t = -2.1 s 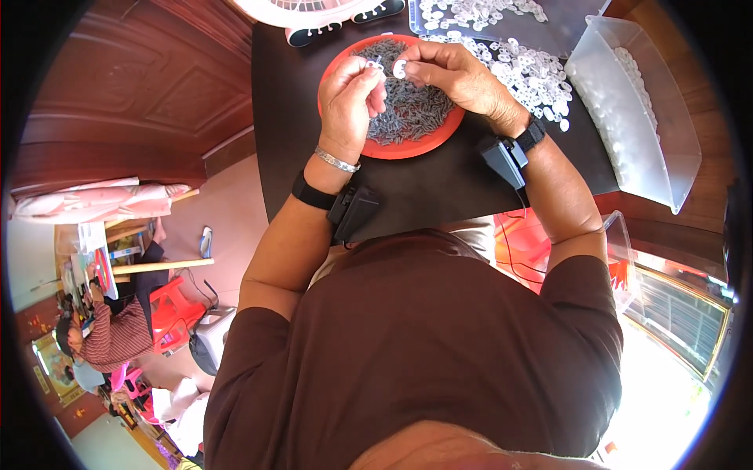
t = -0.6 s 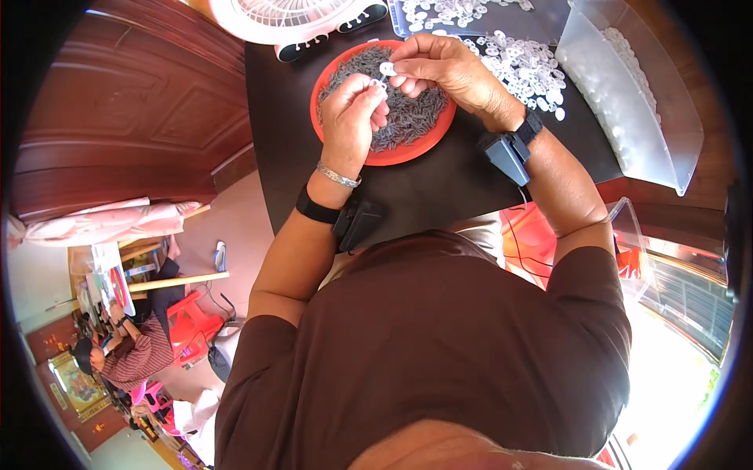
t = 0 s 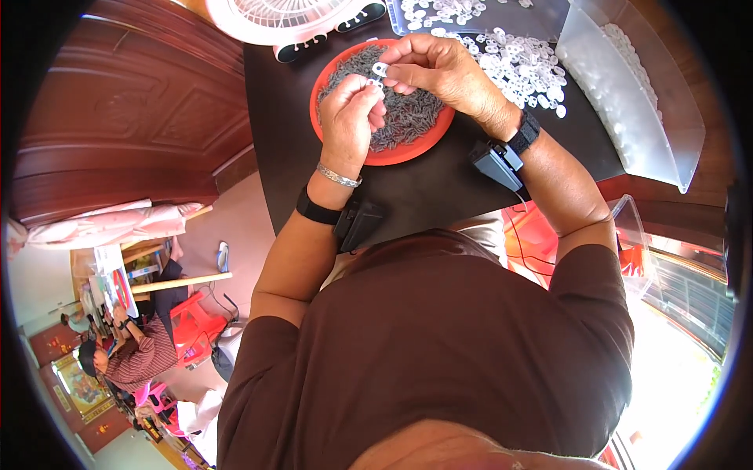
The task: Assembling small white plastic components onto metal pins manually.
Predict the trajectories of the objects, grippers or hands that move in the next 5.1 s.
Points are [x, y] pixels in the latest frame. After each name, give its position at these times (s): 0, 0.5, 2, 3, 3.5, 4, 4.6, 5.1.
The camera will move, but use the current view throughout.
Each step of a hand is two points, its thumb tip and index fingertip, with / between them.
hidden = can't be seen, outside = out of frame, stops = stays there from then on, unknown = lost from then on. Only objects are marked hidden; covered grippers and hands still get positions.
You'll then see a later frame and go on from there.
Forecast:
right hand: [391, 73]/[383, 64] [388, 83]/[381, 73] [382, 104]/[374, 78] [384, 95]/[372, 75] [385, 98]/[367, 78] [383, 97]/[367, 76] [380, 104]/[368, 74] [383, 102]/[369, 81]

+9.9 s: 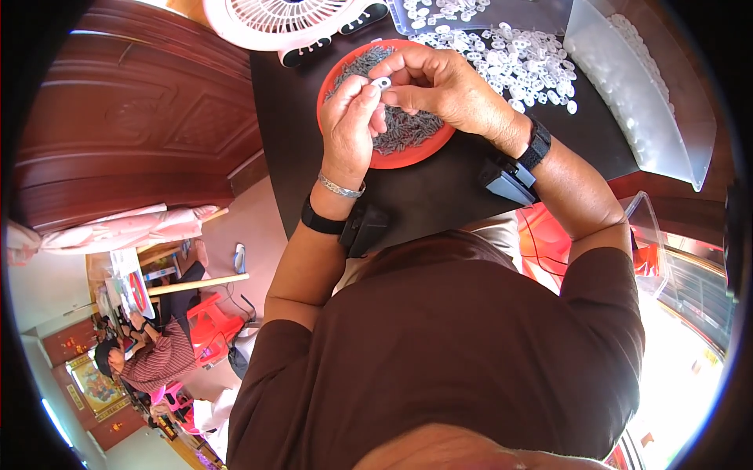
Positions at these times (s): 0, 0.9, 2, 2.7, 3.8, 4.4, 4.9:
white plastic base with pins: [381, 87] [388, 93] [391, 93] [391, 159] [377, 237] hidden hidden
white oval plastic cap: [381, 82] [388, 89] [391, 89] [389, 153] [376, 234] hidden hidden
left hand: [371, 86]/[386, 92] [371, 88]/[383, 100] [376, 86]/[385, 106] [367, 143]/[394, 153] [360, 235]/[377, 233] [346, 207]/[364, 214] [350, 204]/[366, 212]
right hand: [389, 100]/[372, 79] [386, 108]/[380, 83] [389, 108]/[382, 89] [384, 176]/[381, 157] [376, 247]/[366, 233] unknown

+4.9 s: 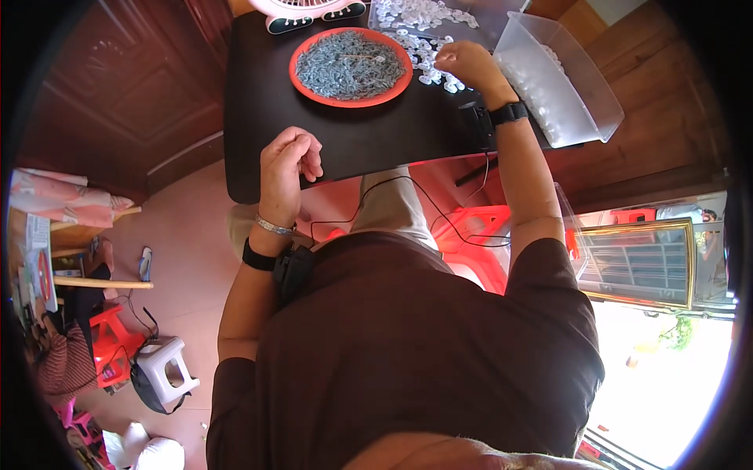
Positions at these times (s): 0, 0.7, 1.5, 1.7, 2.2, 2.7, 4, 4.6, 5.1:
white oval plastic piece: hidden hidden [390, 56] [360, 94] [336, 119] [328, 130] [313, 150] [318, 149] [320, 150]
left hand: [303, 138]/[316, 149] [310, 140]/[323, 151] [316, 129]/[332, 141] [334, 106]/[356, 120] [326, 114]/[340, 130] [321, 130]/[333, 142] [308, 153]/[316, 165] [313, 150]/[323, 164] [316, 152]/[324, 164]
right hand: [435, 64]/[436, 60] [425, 54]/[423, 51] [400, 51]/[393, 59] [369, 87]/[363, 95] [348, 122]/[347, 119] [345, 140]/[333, 125] [352, 128]/[346, 119] [338, 128]/[339, 122] [334, 132]/[337, 125]

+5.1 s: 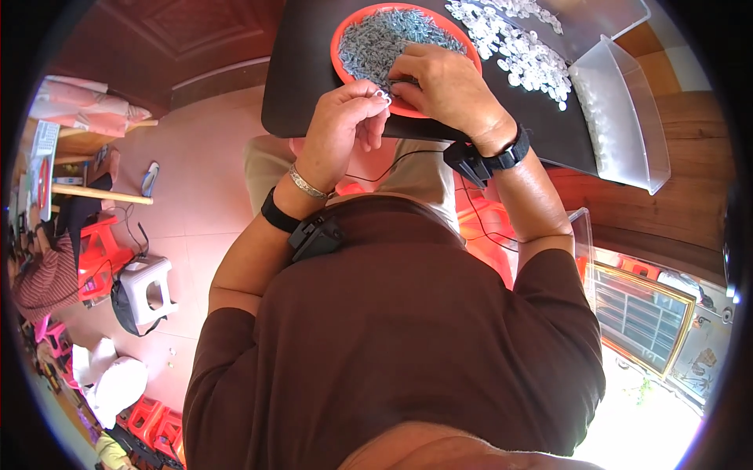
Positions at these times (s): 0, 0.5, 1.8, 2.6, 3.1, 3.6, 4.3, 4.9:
white oval plastic piece: [384, 98] [382, 98] [403, 46] [402, 40] [409, 52] [392, 45] [365, 43] [368, 55]
small gray metal pin: hidden [411, 67] [411, 50] [418, 48] [413, 55] hidden hidden hidden
left hand: [379, 99]/[383, 115] [379, 98]/[380, 116] [394, 48]/[404, 64] [395, 41]/[405, 57] [404, 53]/[409, 70] [385, 45]/[394, 62] [358, 44]/[369, 57] [362, 58]/[371, 71]
right hand: [400, 84]/[405, 79] [419, 72]/[417, 69] [415, 54]/[416, 64] [426, 53]/[423, 57] [419, 61]/[415, 66] [436, 45]/[424, 56] [412, 80]/[411, 69] [418, 66]/[418, 62]

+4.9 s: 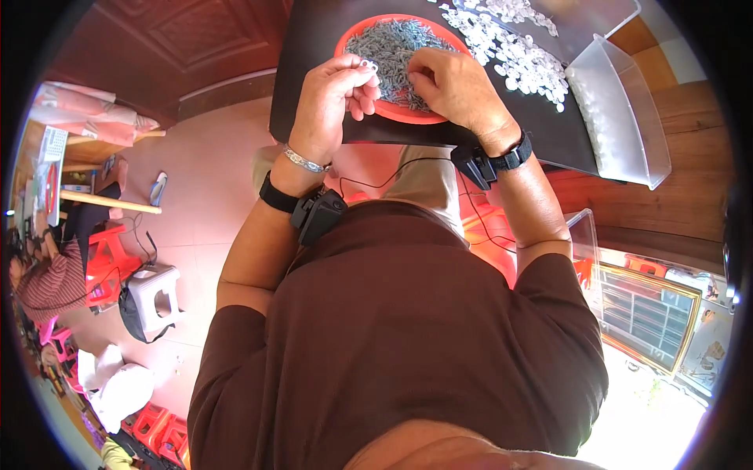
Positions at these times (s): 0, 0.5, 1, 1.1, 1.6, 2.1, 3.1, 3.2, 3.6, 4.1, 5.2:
white oval plastic piece: [369, 66] [371, 67] [380, 70] [383, 71] [385, 71] [391, 78] [396, 85] [398, 85] [395, 87] [397, 90] [383, 86]
small gray metal pin: hidden hidden hidden hidden [418, 50] [399, 66] [399, 79] [401, 78] [398, 81] [398, 84] hidden
left hand: [364, 68]/[373, 81] [367, 70]/[375, 84] [374, 72]/[383, 86] [377, 72]/[385, 86] [381, 71]/[389, 87] [386, 78]/[392, 97] [393, 85]/[392, 105] [393, 85]/[393, 106] [391, 87]/[392, 107] [393, 91]/[394, 108] [380, 90]/[378, 107]
right hand: [418, 75]/[417, 71] [428, 61]/[429, 60] [428, 63]/[431, 60] [427, 60]/[431, 58] [427, 50]/[419, 57] [408, 60]/[402, 69] [405, 75]/[400, 81] [409, 72]/[402, 80] [408, 73]/[398, 85] [405, 76]/[403, 89] [455, 58]/[451, 52]

